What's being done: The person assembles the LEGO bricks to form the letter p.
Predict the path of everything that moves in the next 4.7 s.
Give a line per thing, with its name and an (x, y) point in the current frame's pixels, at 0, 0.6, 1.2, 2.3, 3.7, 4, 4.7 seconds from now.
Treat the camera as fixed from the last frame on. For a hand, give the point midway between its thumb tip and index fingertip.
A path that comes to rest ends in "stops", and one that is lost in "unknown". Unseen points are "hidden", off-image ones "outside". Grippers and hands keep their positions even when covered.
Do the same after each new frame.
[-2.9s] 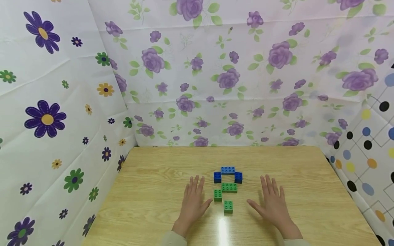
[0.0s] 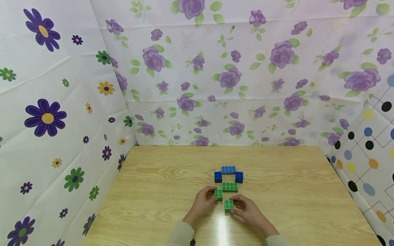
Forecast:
green square brick: (219, 195) (219, 195) (218, 195) (218, 194) (227, 191) stops
green square brick: (228, 206) (230, 205) (231, 199) (230, 197) (229, 199) stops
left hand: (215, 191) (215, 191) (214, 191) (214, 190) (222, 187) stops
right hand: (227, 202) (227, 201) (228, 195) stops

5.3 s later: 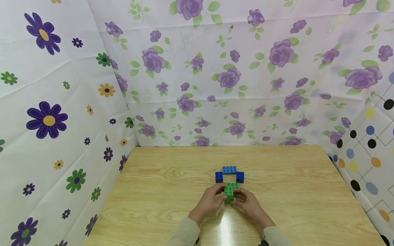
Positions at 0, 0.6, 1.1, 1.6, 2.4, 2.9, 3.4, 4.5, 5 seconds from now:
right hand: (228, 193) (228, 193) (228, 194) (229, 193) (235, 183) (233, 183) (232, 184) (238, 184) (240, 182)

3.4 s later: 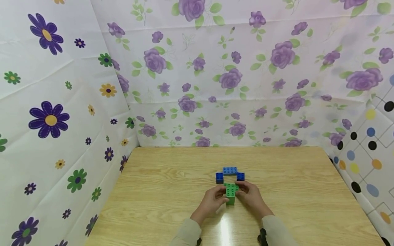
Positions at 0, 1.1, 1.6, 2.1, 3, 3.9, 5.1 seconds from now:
long flat green brick: (232, 187) (237, 187) (240, 185) (244, 185) (238, 188) (234, 190) (235, 190)
right hand: (232, 185) (239, 185) (241, 183) (244, 182) (240, 185) (234, 187) (230, 187)

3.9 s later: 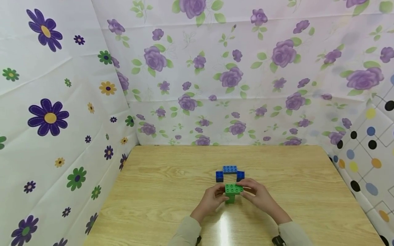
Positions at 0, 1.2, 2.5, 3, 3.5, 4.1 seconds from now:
right hand: (235, 186) (230, 186) (227, 187) (227, 187) (227, 187) (228, 181)

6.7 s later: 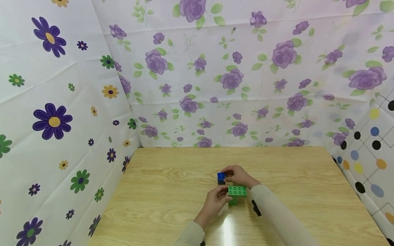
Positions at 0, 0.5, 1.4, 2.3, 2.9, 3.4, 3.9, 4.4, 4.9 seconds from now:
dark blue square brick: (221, 178) (226, 173) (235, 174) (234, 184) (234, 187) stops
right hand: (219, 174) (224, 169) (233, 169) (234, 180) (233, 182) stops

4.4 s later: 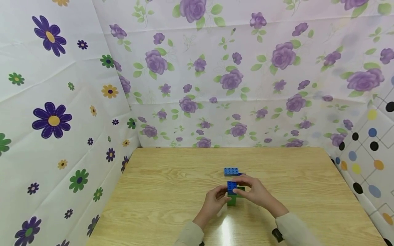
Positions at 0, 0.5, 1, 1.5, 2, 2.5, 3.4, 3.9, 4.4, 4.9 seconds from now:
dark blue square brick: (241, 174) (241, 174) (241, 174) (241, 174) (242, 179) (244, 179) (246, 180) (248, 186) (246, 189) (245, 189)
right hand: (229, 183) (230, 183) (239, 171) (240, 170) (239, 174) (241, 175) (245, 175) (246, 179) (245, 183) (243, 184)

